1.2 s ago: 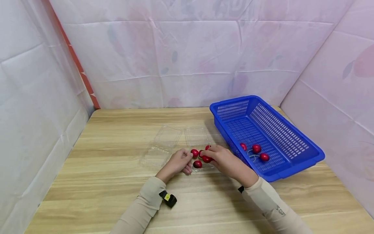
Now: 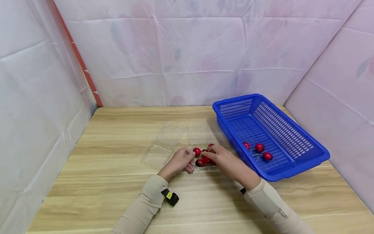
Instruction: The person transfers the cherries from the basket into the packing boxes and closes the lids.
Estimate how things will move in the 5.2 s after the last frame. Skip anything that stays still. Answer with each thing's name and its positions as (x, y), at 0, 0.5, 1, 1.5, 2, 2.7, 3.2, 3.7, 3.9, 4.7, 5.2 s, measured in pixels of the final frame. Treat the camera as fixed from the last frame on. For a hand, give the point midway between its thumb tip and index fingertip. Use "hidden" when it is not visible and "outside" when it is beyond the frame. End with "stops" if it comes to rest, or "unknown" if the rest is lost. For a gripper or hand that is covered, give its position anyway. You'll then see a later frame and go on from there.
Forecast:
left hand: (201, 157) (201, 157) (201, 157) (201, 157) (200, 157) (193, 147) (194, 131) (191, 128) (192, 129) (192, 132) (197, 131)
right hand: (214, 157) (209, 168) (208, 168) unknown

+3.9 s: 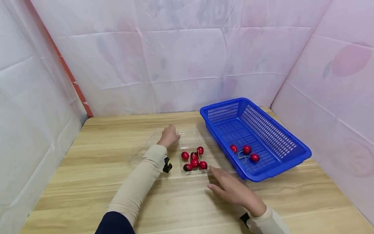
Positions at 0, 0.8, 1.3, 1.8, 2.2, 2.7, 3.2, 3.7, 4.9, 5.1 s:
clear plastic clamshell box: (192, 152) (191, 152) (191, 154) (192, 158) (192, 160) stops
left hand: (181, 134) (181, 137) (186, 136) (194, 150) (194, 158) (194, 167) unknown
right hand: (216, 177) (215, 178) (213, 178) (212, 179) (215, 179) (217, 172) (217, 169) stops

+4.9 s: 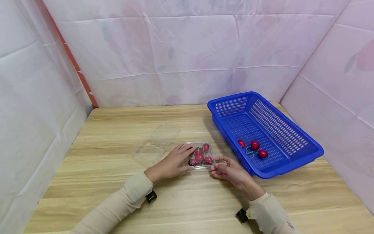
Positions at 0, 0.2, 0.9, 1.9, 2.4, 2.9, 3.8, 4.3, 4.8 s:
left hand: (199, 159) (197, 156) (194, 171) (195, 170) (195, 173) (190, 188) (141, 137) (143, 146) (147, 153)
right hand: (222, 164) (224, 163) (215, 172) (214, 171) (215, 171) (215, 171) (215, 173) stops

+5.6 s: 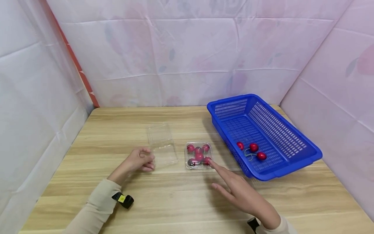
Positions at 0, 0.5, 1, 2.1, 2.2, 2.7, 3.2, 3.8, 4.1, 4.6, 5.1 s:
pair of red cherries: (258, 152) (258, 152) (258, 152) (258, 152) (258, 152) (258, 152) (257, 152) (256, 150) (254, 148) (253, 146) (253, 144)
right hand: (217, 175) (223, 176) (261, 138) (259, 147) (259, 148) (261, 152) (259, 154) (262, 153) (260, 152) (260, 148) (258, 142)

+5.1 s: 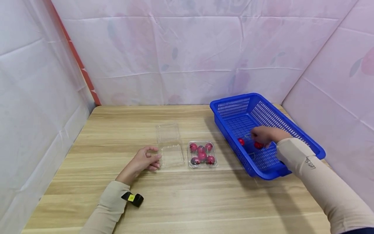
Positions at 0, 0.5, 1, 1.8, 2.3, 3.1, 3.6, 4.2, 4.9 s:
pair of red cherries: (257, 143) (255, 141) (251, 139) (246, 136) (243, 134) (223, 143) (200, 149) (178, 152) (170, 156)
right hand: (262, 141) (260, 136) (257, 135) (256, 133) (253, 131) (234, 143) (210, 148) (187, 152) (179, 156)

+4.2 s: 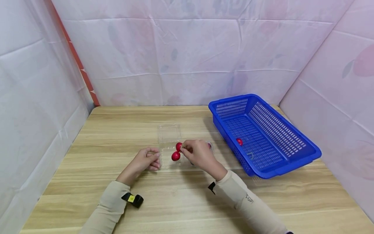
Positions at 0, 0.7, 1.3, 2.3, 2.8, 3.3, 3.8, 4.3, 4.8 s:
pair of red cherries: (178, 151) (169, 156) (165, 157) (167, 156) stops
right hand: (186, 152) (178, 156) (173, 156) (173, 155) (176, 153) (173, 169) (173, 168) (174, 169) (179, 173)

